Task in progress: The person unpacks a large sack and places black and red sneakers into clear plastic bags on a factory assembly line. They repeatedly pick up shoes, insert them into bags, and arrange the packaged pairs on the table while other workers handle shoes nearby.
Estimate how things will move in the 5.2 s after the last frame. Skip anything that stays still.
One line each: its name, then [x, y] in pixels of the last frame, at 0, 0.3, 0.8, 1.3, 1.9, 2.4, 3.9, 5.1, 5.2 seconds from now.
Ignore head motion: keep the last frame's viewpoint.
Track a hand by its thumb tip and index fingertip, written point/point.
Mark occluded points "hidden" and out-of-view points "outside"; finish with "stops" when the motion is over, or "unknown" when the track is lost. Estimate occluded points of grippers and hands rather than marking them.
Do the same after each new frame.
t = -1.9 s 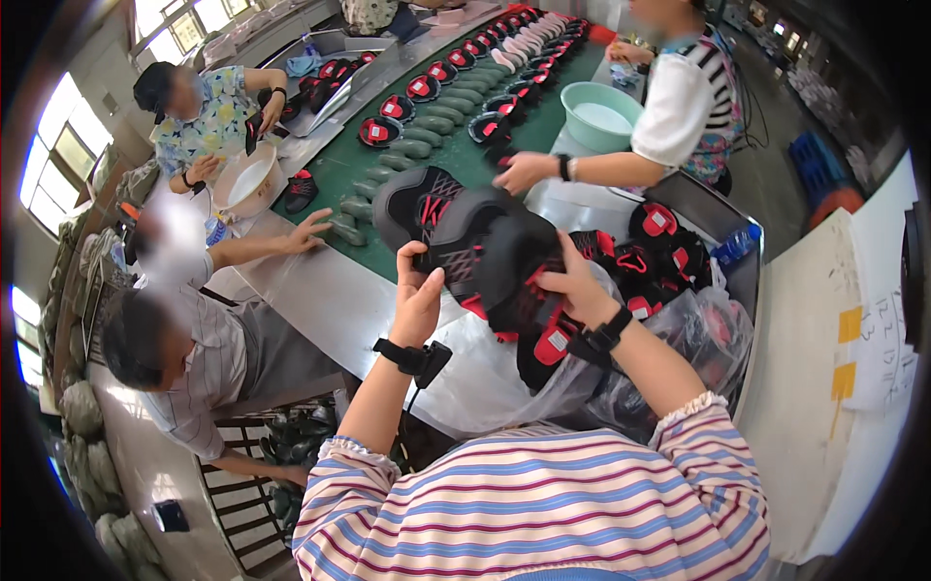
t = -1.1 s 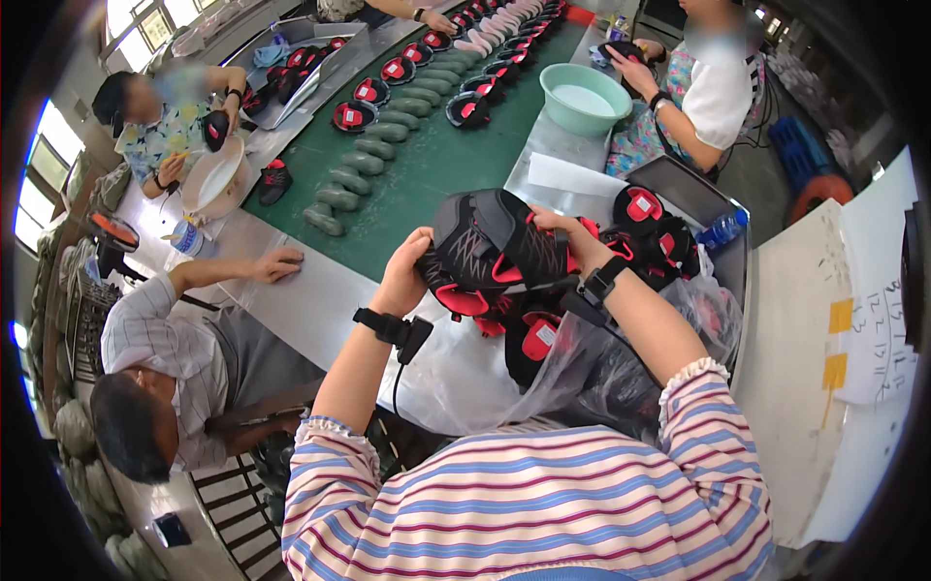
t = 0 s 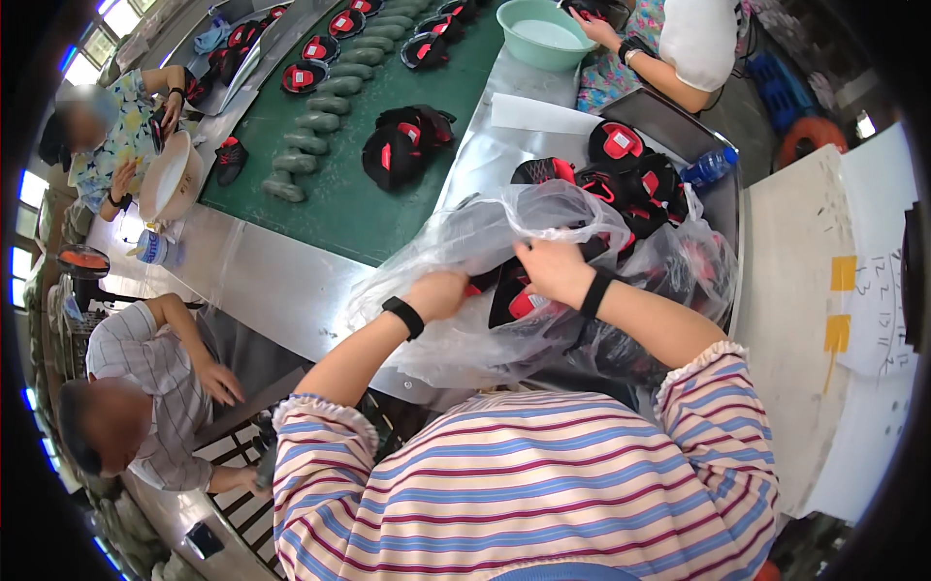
black and red shoe upper: hidden hidden hidden [557, 313] [563, 297] [506, 309] [445, 257] [401, 246] [368, 220]
black and red shoe upper: [521, 298] [525, 294] [530, 302] [605, 316] [597, 253] [561, 294] [501, 238] [489, 256] [483, 191]
clear plastic bag: [473, 290] [462, 288] [470, 307] [489, 311] [488, 371] stops
left hand: [464, 298]/[468, 284] [491, 313]/[496, 284] [456, 254]/[443, 231] [486, 290]/[490, 280] [495, 302]/[533, 272] [466, 308]/[496, 285] [452, 305]/[422, 247] [381, 258]/[358, 219] [337, 244]/[315, 223]
right hand: [534, 291]/[519, 248] [540, 291]/[504, 255] [559, 290]/[526, 251] [590, 244]/[577, 235] [587, 251]/[565, 226] [555, 252]/[540, 231] [527, 208]/[508, 201] [524, 227]/[492, 197] [516, 165]/[494, 153]

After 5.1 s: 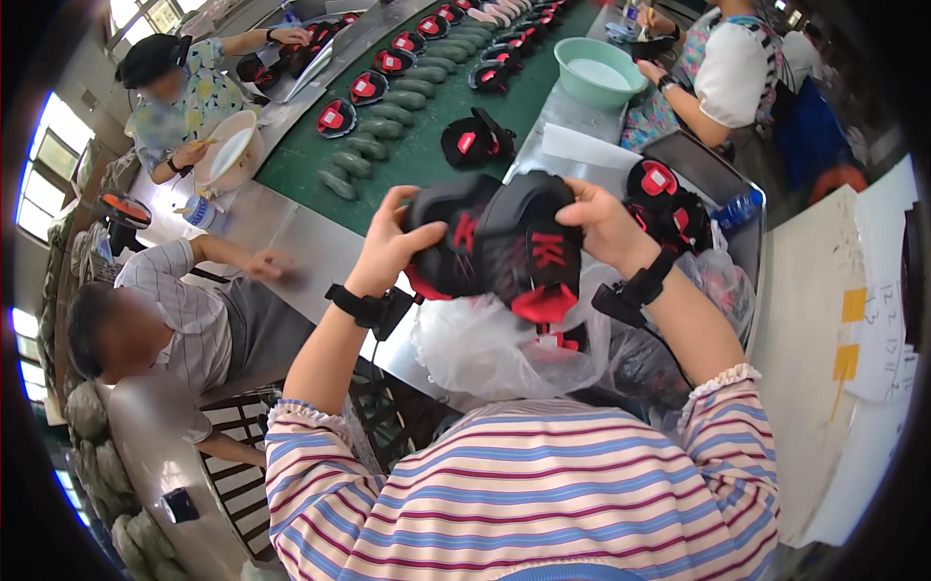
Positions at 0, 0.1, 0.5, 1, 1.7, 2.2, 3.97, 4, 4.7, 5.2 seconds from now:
black and red shoe upper: [448, 240] [420, 214] [381, 232] [293, 140] [289, 162] stops
black and red shoe upper: [531, 247] [529, 192] [507, 182] [473, 181] stops
black and red shoe upper: hidden hidden hidden hidden hidden hidden [512, 292] [508, 291] [469, 280] [456, 282]
clear plastic bag: [502, 341] [502, 341] [502, 341] [471, 292] [512, 306] [490, 300] [510, 292] [507, 293] [524, 294] [519, 305]
left hand: [437, 227]/[421, 194] [397, 214]/[378, 196] [358, 223]/[343, 224] [281, 140]/[259, 140] [458, 272]/[449, 235] [493, 333]/[494, 313] [492, 301]/[485, 271] [487, 301]/[479, 272] [457, 277]/[453, 243] [448, 294]/[460, 276]
right hand: [565, 215]/[540, 188] [562, 166]/[545, 156] [526, 159]/[536, 141] [530, 319]/[520, 317] [516, 302]/[512, 300] [518, 272]/[515, 246] [542, 259]/[541, 243] [544, 257]/[541, 242] [567, 241]/[553, 229] [572, 246]/[567, 212]

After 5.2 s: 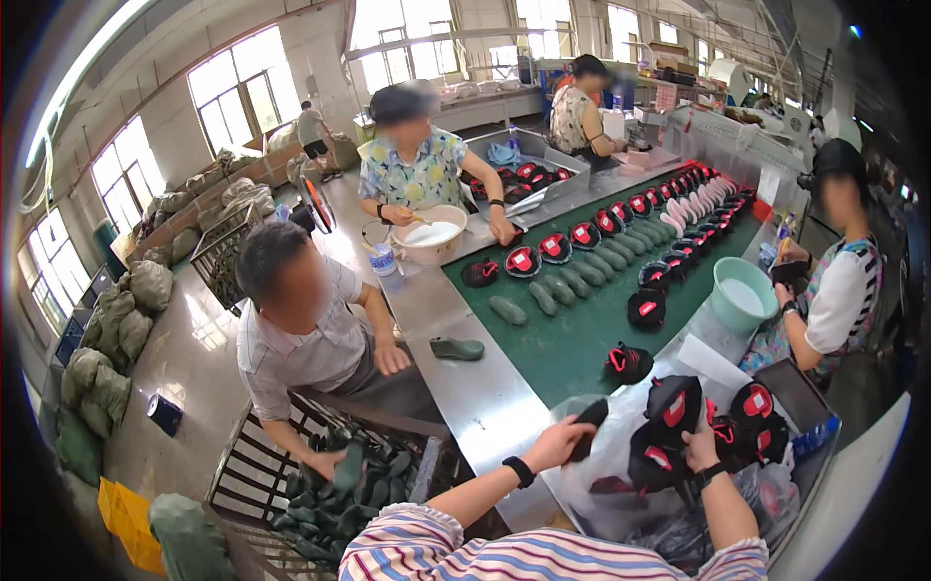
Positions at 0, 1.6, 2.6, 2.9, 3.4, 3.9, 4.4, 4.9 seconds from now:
black and red shoe upper: [585, 430] [596, 409] [553, 328] [556, 345] [565, 371] stops
black and red shoe upper: [673, 405] hidden [649, 444] [649, 444] [644, 470] [680, 452] [690, 439] [638, 457]
black and red shoe upper: [658, 459] [603, 516] [603, 516] [603, 516] [604, 516] [607, 512] [571, 414] [513, 402]
clear plastic bag: [626, 465] [660, 448] [600, 418] [597, 422] [609, 422] stops
left hand: [575, 436]/[591, 426] [568, 392]/[576, 394] [529, 324]/[511, 322] [540, 348]/[517, 334] [592, 500]/[603, 481] [592, 494]/[615, 481] [548, 424]/[550, 409] [537, 411]/[559, 408]
right hand: [680, 435]/[687, 406] [698, 439]/[720, 413] [629, 400]/[626, 404] [650, 432]/[648, 435] [654, 461]/[655, 457] [690, 446]/[693, 430] [718, 426]/[703, 399] [666, 430]/[636, 403]

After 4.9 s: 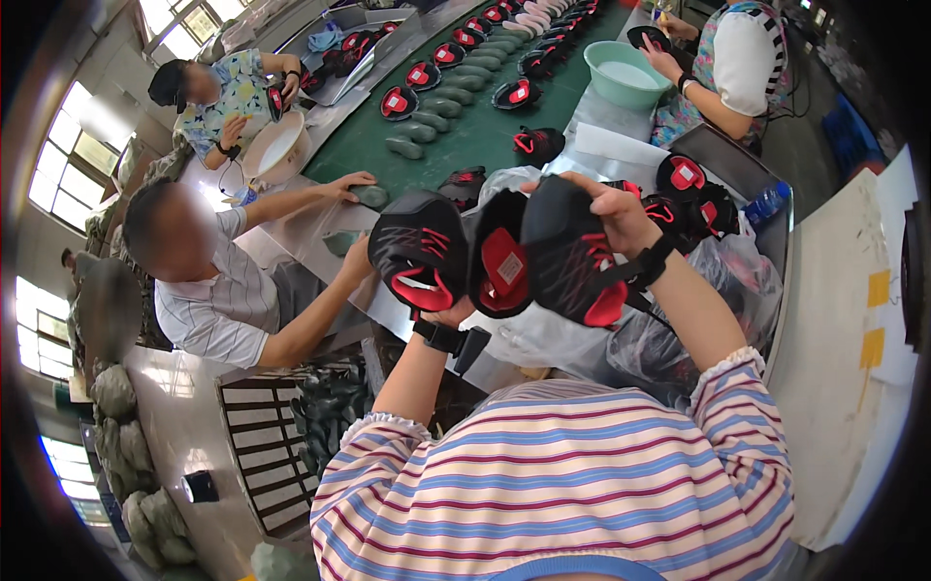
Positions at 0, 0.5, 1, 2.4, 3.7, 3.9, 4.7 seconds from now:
black and red shoe upper: [575, 250] [584, 266] [515, 230] [492, 154] stops
black and red shoe upper: [422, 250] [436, 265] [429, 283] [470, 175] stops
black and red shoe upper: [502, 259] [666, 246] [634, 223] [590, 249] [611, 207] stops
clear plastic bag: [538, 327] [538, 327] [538, 327] [538, 327] [587, 293] [623, 376] hidden
left hand: [449, 248]/[472, 235] [469, 251]/[491, 252] [440, 246]/[459, 237] [554, 204]/[549, 175] [539, 330]/[567, 315] [552, 374]/[611, 303] [655, 553]/[676, 565]
right hand: [596, 209]/[548, 190] [627, 177]/[619, 195] [632, 185]/[584, 166] [606, 217]/[599, 190] [567, 351]/[574, 291] [633, 416]/[634, 375] outside

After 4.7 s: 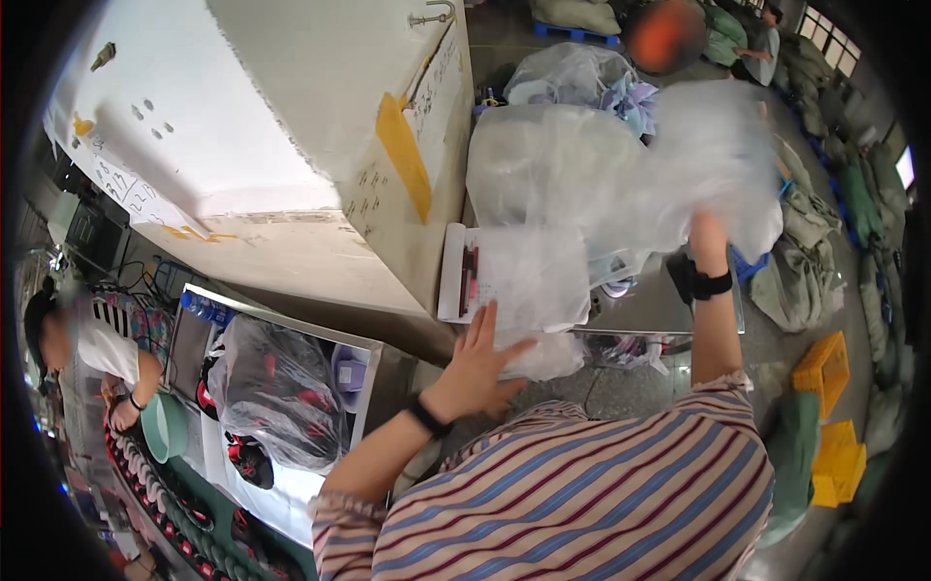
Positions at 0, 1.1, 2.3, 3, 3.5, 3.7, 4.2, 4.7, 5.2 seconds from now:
clear plastic bag of shoe uppers: [284, 392] [287, 399] [329, 525] [320, 524] [319, 526] [315, 545] [307, 548] [297, 544] [314, 541]
left hand: [512, 371]/[523, 332] [243, 405]/[228, 408] [389, 579]/[382, 574] [342, 546]/[328, 536] [300, 515]/[287, 511] [286, 522]/[269, 516] [268, 536]/[275, 528] [290, 520]/[289, 521] [286, 529]/[287, 531]
right hand: [692, 197]/[689, 179] [617, 211]/[607, 203] [319, 446]/[326, 443] [277, 429]/[274, 428] [291, 499]/[284, 493] [254, 510]/[254, 509] [257, 505]/[254, 491] [218, 504]/[232, 493] [209, 468]/[202, 465]

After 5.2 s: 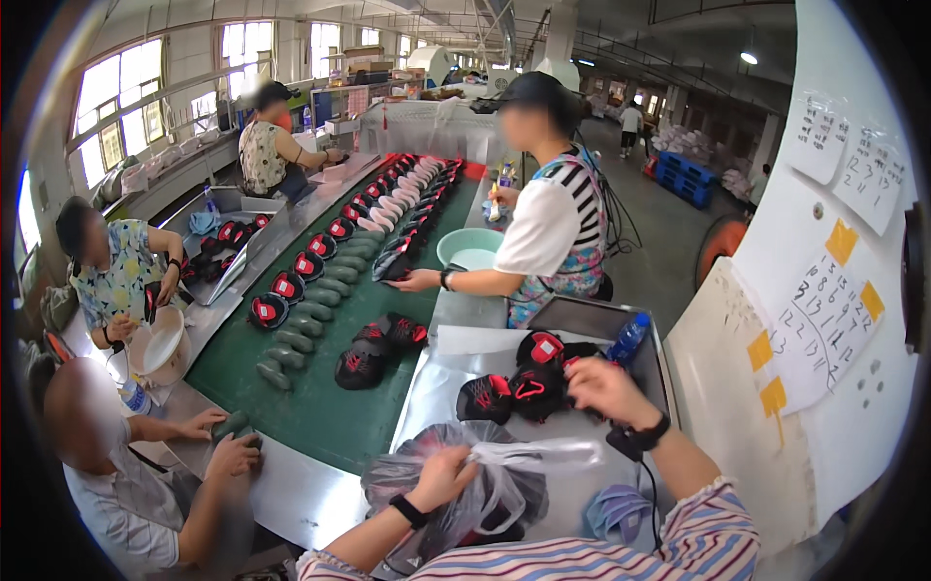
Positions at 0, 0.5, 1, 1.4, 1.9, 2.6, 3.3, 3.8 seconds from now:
clear plastic bag of shoe uppers: [454, 491] [451, 474] [464, 467] [452, 470] [460, 465] [461, 479] [454, 476] [453, 467]
left hand: [476, 469]/[467, 465] [345, 443]/[343, 437] [329, 480]/[344, 481] [216, 475]/[231, 489] [443, 512]/[447, 472] [441, 566]/[435, 548] [408, 530]/[394, 503] [372, 449]/[357, 415]
right hand: [572, 407]/[565, 391] [546, 395]/[557, 396] [517, 409]/[507, 397] [481, 451]/[476, 432] [524, 451]/[516, 451] [547, 496]/[532, 453] [547, 448]/[545, 447] [488, 411]/[489, 406]

